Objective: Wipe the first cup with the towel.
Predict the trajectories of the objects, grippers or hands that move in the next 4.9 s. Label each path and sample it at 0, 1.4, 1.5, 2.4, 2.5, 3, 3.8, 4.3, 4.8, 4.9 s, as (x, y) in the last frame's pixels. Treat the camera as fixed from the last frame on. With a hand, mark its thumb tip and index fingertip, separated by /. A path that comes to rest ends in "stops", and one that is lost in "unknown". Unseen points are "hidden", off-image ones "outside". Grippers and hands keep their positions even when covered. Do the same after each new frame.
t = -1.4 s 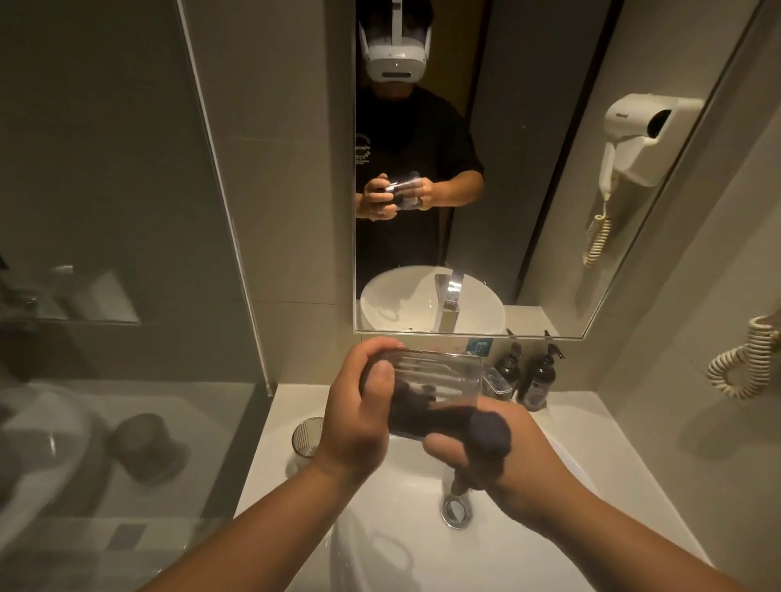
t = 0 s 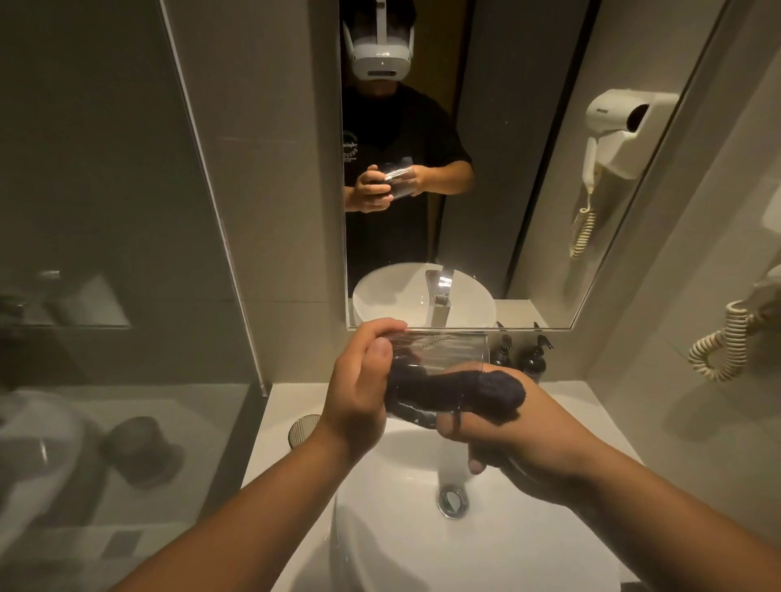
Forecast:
smoky clear glass mug with handle: (433, 376) (455, 388) (458, 385) (439, 413) (435, 418) (425, 390) (443, 368) (441, 361) (449, 376) (445, 376)
dark purple towel: (470, 394) (487, 378) (487, 373) (482, 386) (469, 391) (451, 361) (484, 344) (497, 344) (483, 347) (475, 343)
left hand: (388, 339)/(409, 328) (461, 434)/(458, 346) (469, 424)/(464, 349) (418, 369)/(464, 385) (415, 367)/(469, 389) (408, 340)/(447, 344) (408, 314)/(452, 331) (398, 316)/(442, 331) (447, 306)/(467, 305) (427, 302)/(475, 311)
right hand: (438, 430)/(422, 395) (469, 401)/(449, 376) (474, 387)/(455, 370) (490, 465)/(465, 369) (490, 412)/(453, 376) (429, 415)/(447, 336) (481, 367)/(494, 302) (502, 350)/(486, 303) (489, 378)/(502, 308) (489, 382)/(495, 309)

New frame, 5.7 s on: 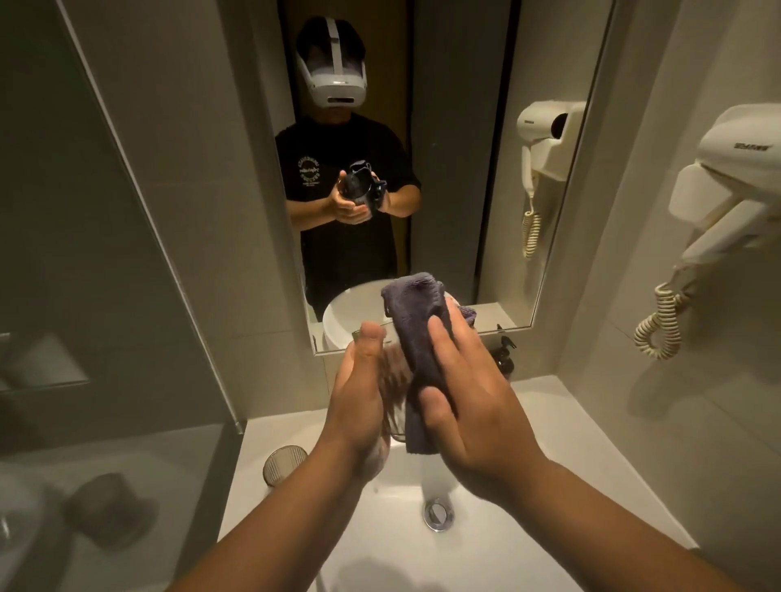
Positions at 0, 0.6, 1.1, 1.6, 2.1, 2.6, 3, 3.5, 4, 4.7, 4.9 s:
smoky clear glass mug with handle: (397, 381) (385, 383) (343, 317) (388, 349) (403, 375) (369, 368) (359, 399) (312, 447) (256, 552) (247, 409) (264, 409)
dark purple towel: (420, 348) (397, 344) (440, 414) (448, 355) (428, 328) (487, 381) (396, 377) (455, 491) outside outside outside
left hand: (378, 316)/(407, 318) (354, 314)/(406, 322) (276, 290)/(336, 287) (376, 335)/(354, 305) (362, 335)/(418, 341) (313, 346)/(367, 346) (318, 363)/(368, 371) (298, 426)/(297, 400) (276, 564)/(256, 513) (260, 412)/(239, 380) (277, 414)/(263, 384)
right hand: (425, 377)/(430, 309) (404, 395)/(408, 333) (455, 429)/(441, 389) (460, 369)/(460, 315) (447, 352)/(439, 301) (501, 367)/(487, 349) (405, 423)/(399, 375) (462, 473)/(439, 472) outside outside outside

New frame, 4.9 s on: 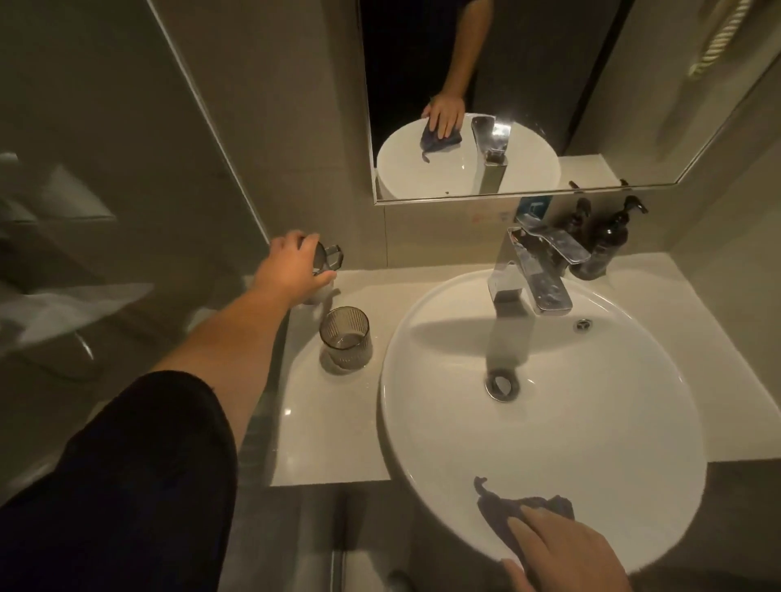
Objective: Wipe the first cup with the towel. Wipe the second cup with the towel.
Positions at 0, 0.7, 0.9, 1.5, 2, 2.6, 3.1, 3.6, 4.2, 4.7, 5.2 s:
smoky clear glass mug with handle: (317, 265) (338, 278) (337, 279) (327, 276) stops
ribbed brown glass cup: (347, 337) (347, 337) (347, 337) (347, 337) (350, 336) (389, 401) (508, 485) (588, 493) (556, 471) (556, 407) (623, 418)
dark purple towel: (514, 515) (518, 516) (518, 517) (520, 527) (517, 522) (525, 545) (710, 449) (628, 448) (603, 485) (653, 440) (682, 427)
left hand: (333, 272)/(313, 235) (354, 282)/(340, 240) (355, 280)/(341, 237) (330, 347)/(290, 339) (372, 348)/(316, 318) (411, 419)/(351, 357) (540, 529)/(455, 418) (608, 508)/(561, 396) (588, 514)/(549, 385) (455, 349)/(539, 353) (523, 345)/(531, 312)
right hand: (500, 525)/(491, 516) (507, 573)/(520, 541) (505, 571)/(517, 541) (516, 572)/(521, 542) (514, 576)/(520, 546) outside/(509, 542) (715, 430)/(680, 386) (589, 435)/(547, 387) (589, 553)/(550, 476) (626, 488)/(583, 424) (609, 463)/(577, 389)

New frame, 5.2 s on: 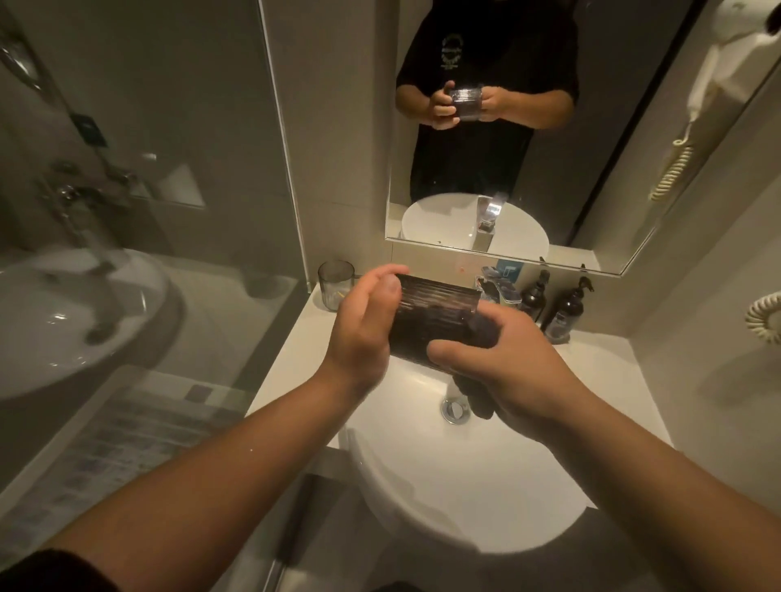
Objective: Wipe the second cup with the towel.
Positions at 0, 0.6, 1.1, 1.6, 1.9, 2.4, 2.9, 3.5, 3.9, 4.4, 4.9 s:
ribbed brown glass cup: (433, 320) (448, 311) (455, 305) (463, 310) (468, 321) (478, 312) (478, 316) (485, 324) (434, 282) (459, 334) (462, 323)
dark purple towel: (471, 342) (487, 333) (488, 330) (507, 328) (505, 339) (508, 334) (513, 346) (528, 350) (563, 293) (510, 312) (490, 306)
left hand: (396, 277)/(416, 275) (418, 256)/(442, 267) (431, 235)/(456, 260) (431, 241)/(468, 265) (443, 253)/(467, 272) (460, 239)/(484, 271) (467, 240)/(498, 281) (466, 286)/(481, 272) (395, 248)/(414, 258) (447, 294)/(480, 318) (440, 276)/(493, 295)
right hand: (429, 351)/(425, 314) (439, 352)/(435, 310) (447, 351)/(434, 309) (466, 350)/(457, 312) (452, 359)/(445, 316) (467, 354)/(454, 312) (480, 361)/(469, 334) (504, 328)/(460, 301) (573, 273)/(545, 256) (489, 342)/(493, 299) (505, 307)/(492, 260)

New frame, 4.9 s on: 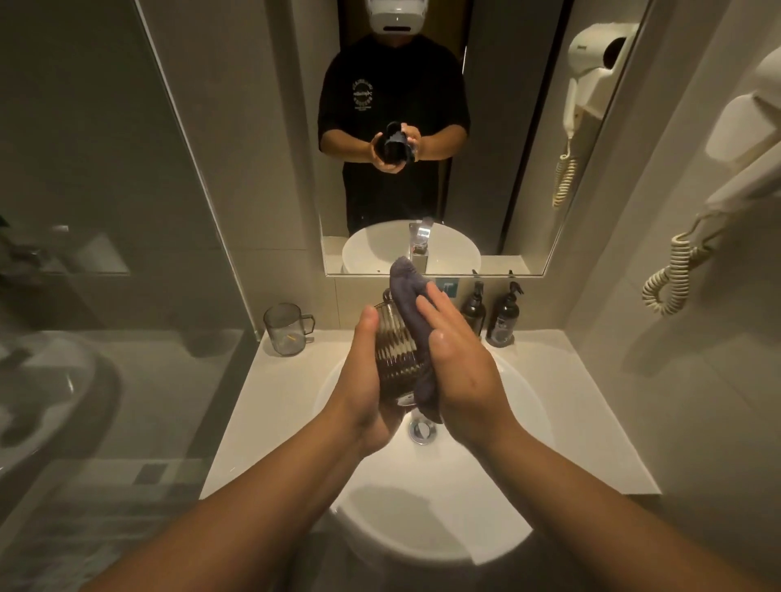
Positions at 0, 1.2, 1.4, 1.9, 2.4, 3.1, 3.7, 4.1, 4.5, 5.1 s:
ribbed brown glass cup: (400, 349) (410, 340) (411, 328) (421, 335) (422, 331) (424, 325) (429, 330) (417, 331) stops
dark purple towel: (419, 330) (426, 303) (451, 320) (457, 318) (448, 300) (460, 310) (457, 317) (444, 300) (462, 319) (468, 324)
left hand: (373, 308)/(426, 317) (380, 274)/(430, 290) (367, 274)/(423, 293) (385, 280)/(445, 307) (401, 264)/(440, 287) (392, 261)/(438, 287) (406, 265)/(405, 261) (397, 259)/(396, 242) (388, 266)/(440, 279) (379, 264)/(436, 296)
right hand: (431, 329)/(415, 287) (436, 322)/(424, 276) (461, 298)/(442, 264) (465, 305)/(447, 264) (457, 309)/(452, 261) (467, 290)/(446, 258) (471, 292)/(455, 256) (441, 310)/(444, 262) (467, 289)/(450, 260) (471, 286)/(437, 269)

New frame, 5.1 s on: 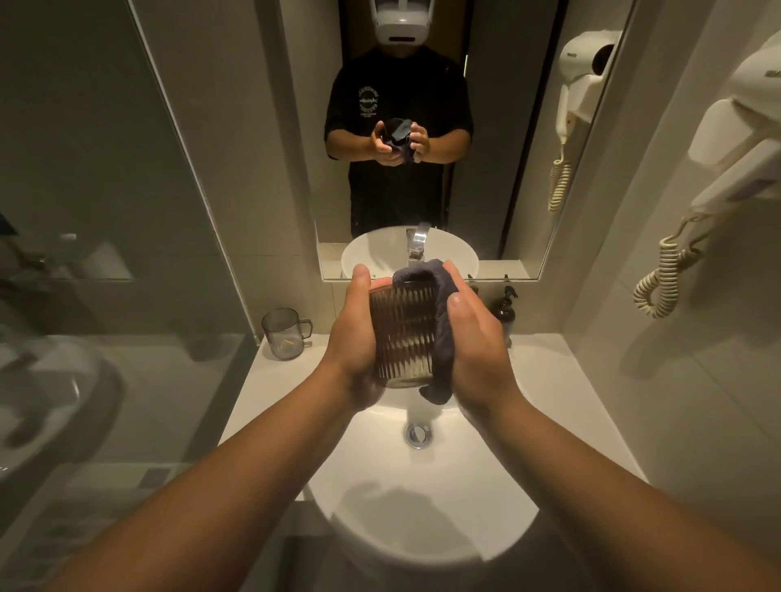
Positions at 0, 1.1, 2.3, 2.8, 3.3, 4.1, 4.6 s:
ribbed brown glass cup: (404, 334) (365, 419) (339, 387) (318, 312) (332, 318) stops
dark purple towel: (441, 325) (409, 491) (425, 533) hidden hidden hidden hidden
left hand: (361, 268)/(419, 299) (348, 362)/(357, 358) (345, 418)/(319, 357) (325, 338)/(317, 305) (338, 343)/(333, 318) (327, 342)/(315, 334) (271, 332)/(271, 327)
right hand: (448, 288)/(416, 273) (414, 504)/(407, 502) (343, 425)/(347, 361) (324, 341)/(334, 309) (340, 340)/(345, 318) (349, 329)/(358, 313) (292, 328)/(293, 310)

